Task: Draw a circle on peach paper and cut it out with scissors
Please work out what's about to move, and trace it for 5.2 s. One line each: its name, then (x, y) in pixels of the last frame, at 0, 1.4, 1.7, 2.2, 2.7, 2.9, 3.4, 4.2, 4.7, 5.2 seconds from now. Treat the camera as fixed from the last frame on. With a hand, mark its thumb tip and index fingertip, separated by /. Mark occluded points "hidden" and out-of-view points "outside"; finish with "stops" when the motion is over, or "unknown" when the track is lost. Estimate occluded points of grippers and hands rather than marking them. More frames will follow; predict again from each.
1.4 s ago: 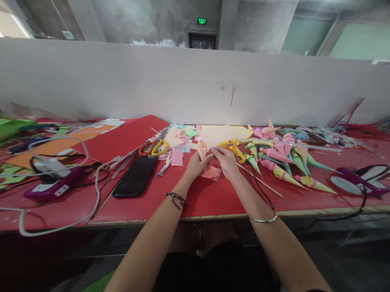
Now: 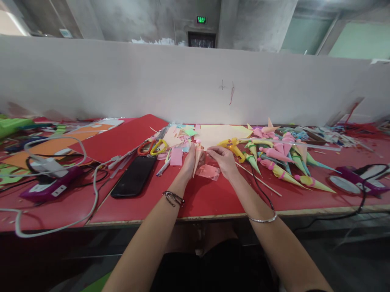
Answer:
left hand: (194, 140)/(200, 157) (201, 143)/(204, 160) (200, 143)/(204, 160) (196, 143)/(201, 160) (198, 145)/(203, 160) (199, 144)/(204, 161) (199, 145)/(203, 164) (201, 146)/(204, 164) (200, 144)/(204, 162) (190, 144)/(198, 160)
right hand: (208, 151)/(209, 149) (206, 152)/(205, 152) (206, 153)/(205, 152) (218, 158)/(216, 161) (220, 177)/(216, 175) (219, 176)/(215, 174) (219, 173)/(213, 173) (230, 162)/(229, 164) (219, 148)/(215, 148) (207, 153)/(204, 153)

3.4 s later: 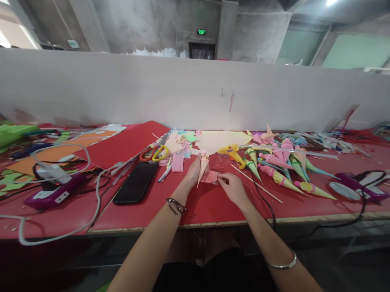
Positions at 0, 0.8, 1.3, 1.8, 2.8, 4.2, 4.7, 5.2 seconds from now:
left hand: (201, 152)/(205, 171) (202, 152)/(206, 170) (202, 151)/(206, 168) (192, 151)/(200, 166) (192, 151)/(201, 165) (191, 151)/(203, 157) stops
right hand: (220, 179)/(215, 179) (231, 169)/(230, 170) (221, 155)/(216, 155) (209, 160)/(206, 159) (207, 162)/(208, 164) (212, 167)/(207, 156) (211, 165)/(207, 157) (213, 169)/(207, 155)

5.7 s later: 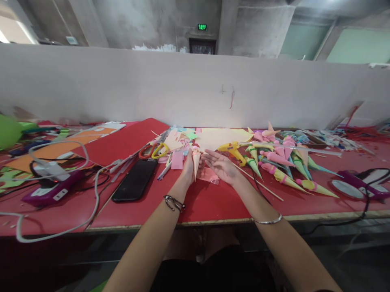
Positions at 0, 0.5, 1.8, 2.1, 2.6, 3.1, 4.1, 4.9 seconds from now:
peach paper cone with pink top: (196, 161) (196, 160) (196, 161) (196, 160) (196, 161) (196, 161) (204, 162) (201, 162)
left hand: (191, 149)/(202, 155) (191, 147)/(202, 154) (191, 146)/(203, 154) (191, 147)/(201, 155) (192, 147)/(202, 156) (192, 147)/(202, 156) (200, 149)/(207, 152) (199, 152)/(203, 149)
right hand: (212, 166)/(207, 152) (211, 155)/(210, 155) (210, 163)/(205, 158) (209, 165)/(205, 158) (213, 162)/(208, 158) (209, 159)/(208, 157) (212, 154)/(213, 157) (211, 155)/(210, 154)

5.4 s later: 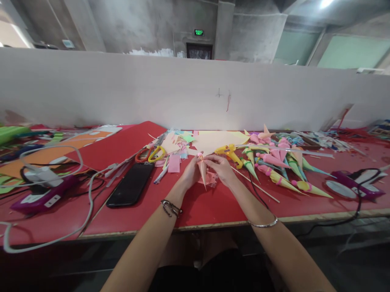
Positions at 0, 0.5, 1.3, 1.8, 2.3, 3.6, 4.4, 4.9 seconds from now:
right hand: (205, 162)/(204, 159) (206, 160)/(204, 160) (205, 162)/(204, 160) (209, 160)/(207, 158) (209, 161)/(207, 159) (212, 183)/(210, 183) (220, 179)/(215, 180) (221, 174)/(217, 176)

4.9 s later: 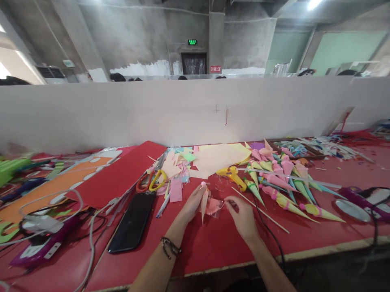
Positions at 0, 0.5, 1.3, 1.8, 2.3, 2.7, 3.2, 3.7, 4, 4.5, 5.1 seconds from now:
peach paper cone with pink top: (204, 201) (201, 203) (197, 203) (196, 203) (199, 203) (198, 203) (197, 204) (195, 205) (195, 205) (195, 205) (192, 203)
left hand: (208, 185)/(210, 185) (207, 190)/(209, 184) (201, 187)/(201, 181) (200, 187)/(200, 181) (205, 189)/(204, 183) (205, 189)/(203, 184) (203, 188)/(202, 184) (199, 186)/(203, 181) (199, 186)/(203, 180) (199, 188)/(202, 180) (195, 188)/(199, 179)
right hand: (227, 202)/(224, 203) (225, 194)/(224, 193) (207, 188)/(206, 188) (207, 188)/(205, 188) (208, 187)/(207, 186) (209, 186)/(206, 185) (212, 182)/(208, 183) (213, 183)/(208, 180) (213, 183)/(208, 180) (213, 183)/(210, 181) (218, 180)/(214, 178)

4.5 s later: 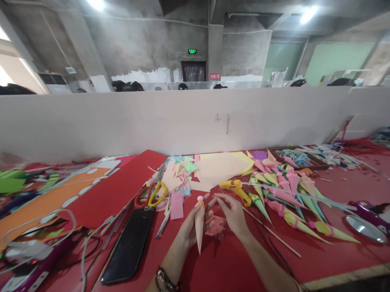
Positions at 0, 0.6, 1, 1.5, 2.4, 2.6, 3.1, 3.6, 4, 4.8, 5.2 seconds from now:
right hand: (219, 199)/(214, 196) (223, 196)/(219, 192) (218, 199)/(217, 204) (218, 200)/(215, 201) (210, 209)/(208, 209) (209, 210)/(207, 210) (209, 209)/(207, 210) (209, 210)/(207, 210) stops

